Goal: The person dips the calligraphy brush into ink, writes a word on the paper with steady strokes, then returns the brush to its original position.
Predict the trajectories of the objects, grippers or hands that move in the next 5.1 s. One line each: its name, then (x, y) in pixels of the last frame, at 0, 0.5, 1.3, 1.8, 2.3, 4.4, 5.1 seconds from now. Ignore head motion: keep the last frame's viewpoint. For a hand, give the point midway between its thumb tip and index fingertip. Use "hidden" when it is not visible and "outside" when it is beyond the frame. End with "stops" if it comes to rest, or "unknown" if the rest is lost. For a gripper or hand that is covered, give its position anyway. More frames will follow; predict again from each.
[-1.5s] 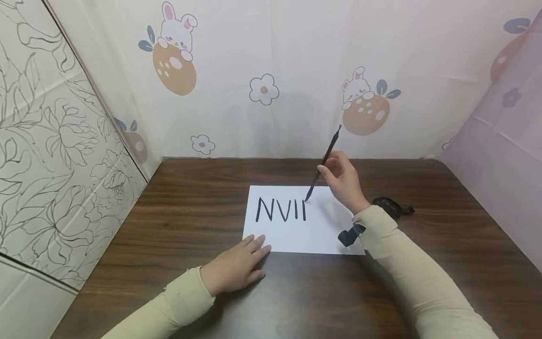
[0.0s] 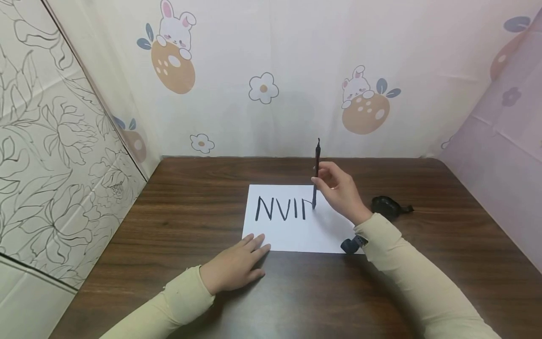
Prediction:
black calligraphy brush: (316, 176) (310, 180) (307, 182) (331, 164) (338, 162) (329, 177) (339, 168)
right hand: (323, 175) (317, 180) (314, 181) (335, 164) (344, 162) (335, 174) (346, 165)

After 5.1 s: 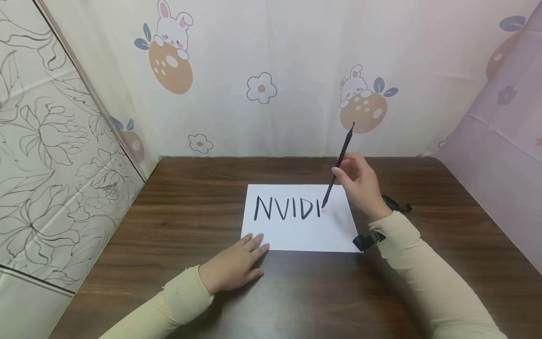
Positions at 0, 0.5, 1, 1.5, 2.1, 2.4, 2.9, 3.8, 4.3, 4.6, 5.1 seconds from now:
black calligraphy brush: (338, 168) (343, 161) (341, 161) (340, 164) (338, 169) (337, 172) (336, 176) (351, 162) (352, 163) (351, 165) (350, 168)
right hand: (344, 165) (349, 160) (348, 162) (347, 163) (345, 168) (344, 171) (342, 176) (358, 160) (359, 161) (358, 163) (357, 167)

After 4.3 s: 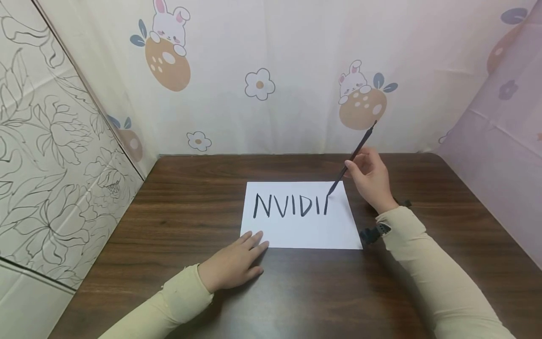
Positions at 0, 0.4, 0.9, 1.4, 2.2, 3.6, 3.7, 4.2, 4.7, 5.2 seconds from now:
black calligraphy brush: (351, 161) (350, 163) (350, 165) (353, 171) (360, 167) (359, 166) (360, 166) (363, 165) (376, 154) (405, 139)
right hand: (359, 158) (358, 160) (357, 164) (359, 171) (368, 167) (366, 164) (367, 164) (371, 163) (385, 153) (413, 136)

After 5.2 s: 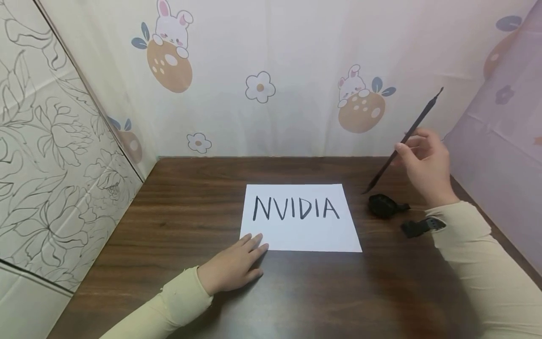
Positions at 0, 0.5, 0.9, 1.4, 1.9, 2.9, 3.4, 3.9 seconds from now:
black calligraphy brush: (403, 142) (428, 135) (431, 141) (421, 154) (414, 168) (402, 186) (400, 192) (397, 196)
right hand: (411, 139) (436, 127) (447, 126) (431, 141) (424, 154) (415, 175) (411, 181) (411, 184)

